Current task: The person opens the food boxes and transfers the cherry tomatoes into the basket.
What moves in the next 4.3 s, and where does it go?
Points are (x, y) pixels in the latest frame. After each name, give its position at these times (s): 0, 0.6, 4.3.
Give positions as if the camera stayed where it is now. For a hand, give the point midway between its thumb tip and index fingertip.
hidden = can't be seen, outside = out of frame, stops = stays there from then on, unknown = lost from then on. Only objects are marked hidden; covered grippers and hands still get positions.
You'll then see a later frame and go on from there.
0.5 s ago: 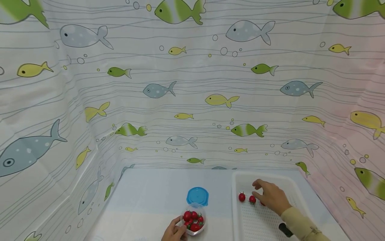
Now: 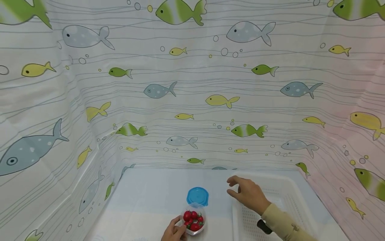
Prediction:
red cherry tomato: (187, 216) (187, 216) (229, 185)
right hand: (224, 189) (203, 194) (225, 187)

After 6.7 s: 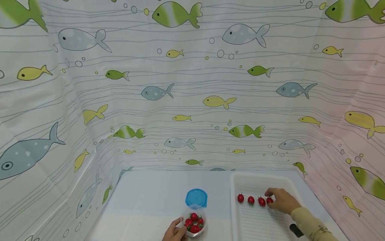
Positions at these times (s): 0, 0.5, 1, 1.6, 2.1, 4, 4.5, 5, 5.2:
red cherry tomato: hidden hidden hidden hidden hidden hidden (196, 213) (204, 203) (211, 199)
right hand: (264, 203) (250, 191) (222, 189) (199, 205) (191, 221) (189, 229) (188, 214) (198, 205) (206, 201)

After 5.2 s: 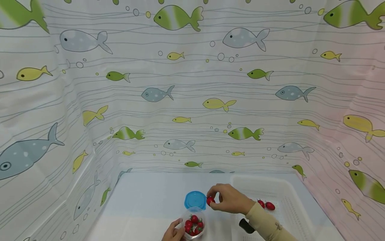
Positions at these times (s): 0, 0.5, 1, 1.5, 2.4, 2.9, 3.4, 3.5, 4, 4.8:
red cherry tomato: (211, 201) (233, 188) (255, 192) (270, 196) (277, 205) stops
right hand: (205, 203) (229, 191) (250, 195) (266, 199) (272, 203) (264, 200) (236, 193) (229, 193) (202, 204) (193, 226)

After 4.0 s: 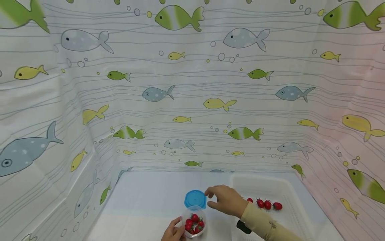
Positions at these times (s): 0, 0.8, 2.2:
right hand: (202, 203) (192, 225) (193, 234)

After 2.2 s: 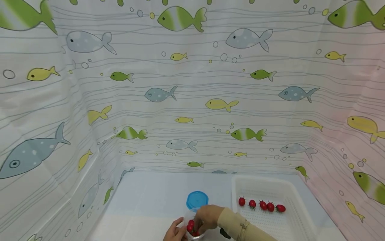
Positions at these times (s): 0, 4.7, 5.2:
right hand: (194, 235) (239, 214) (236, 202)

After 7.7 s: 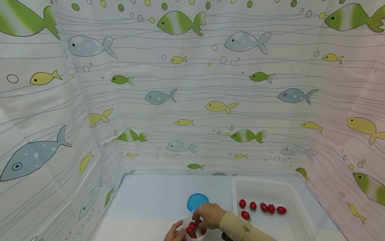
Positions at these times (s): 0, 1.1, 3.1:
red cherry tomato: (199, 222) (199, 227) (209, 204)
right hand: (192, 227) (197, 234) (203, 207)

